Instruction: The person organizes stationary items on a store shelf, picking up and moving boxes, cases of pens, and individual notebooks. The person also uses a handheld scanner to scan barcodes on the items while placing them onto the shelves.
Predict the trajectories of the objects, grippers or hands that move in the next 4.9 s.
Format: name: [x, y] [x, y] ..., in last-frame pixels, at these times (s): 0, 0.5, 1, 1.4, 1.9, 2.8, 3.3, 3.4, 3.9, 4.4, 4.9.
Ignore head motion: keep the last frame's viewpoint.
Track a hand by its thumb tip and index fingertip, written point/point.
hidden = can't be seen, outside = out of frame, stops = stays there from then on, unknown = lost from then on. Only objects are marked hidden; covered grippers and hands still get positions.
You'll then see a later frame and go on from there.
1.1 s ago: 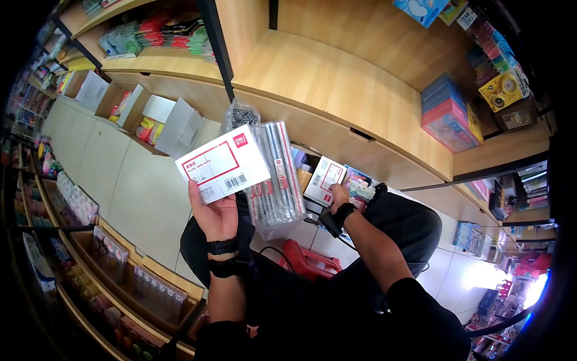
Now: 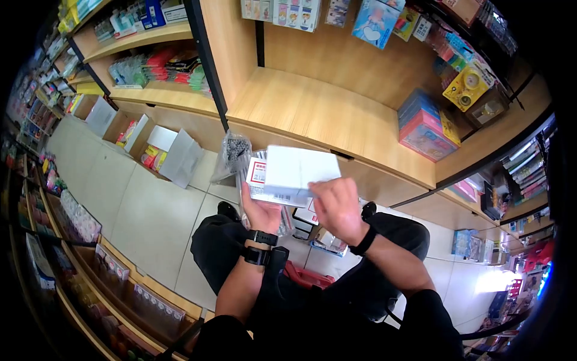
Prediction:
white box with red label and barcode: [275, 183] [272, 183] [287, 186] [276, 184] [273, 184] [245, 173] [244, 176] [243, 176] [250, 178] [258, 180] hidden
white box with red label and barcode: [302, 171] [290, 180] [311, 176] [300, 179] [288, 178] [223, 183] [221, 186] [220, 185] [231, 183] [241, 181] [270, 187]
white box with red label and barcode: [307, 213] [307, 213] [307, 213] [307, 213] [307, 213] [307, 213] [316, 184] [316, 185] [316, 181] [347, 153] [307, 178]
left hand: [245, 180]/[262, 167] [246, 182]/[266, 167] [258, 179]/[278, 165] [271, 184]/[267, 170] [262, 183]/[262, 170] [206, 184]/[216, 166] stops
right hand: [321, 197]/[313, 184] [307, 203]/[300, 190] [327, 162]/[325, 157] [323, 171]/[325, 157] [319, 183]/[323, 163] [304, 212]/[308, 211] [311, 210]/[321, 213] [312, 210]/[321, 213] [314, 206]/[316, 207] [367, 180]/[360, 176] [328, 182]/[323, 179]

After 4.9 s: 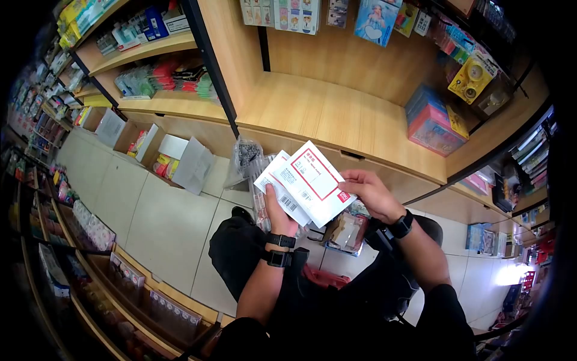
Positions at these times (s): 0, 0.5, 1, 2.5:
left hand: [264, 184]/[280, 172] [273, 185]/[272, 175] [266, 186]/[278, 175] [276, 188]/[286, 178]
right hand: [340, 183]/[334, 180] [341, 180]/[336, 174] [348, 174]/[342, 164] [328, 192]/[320, 182]

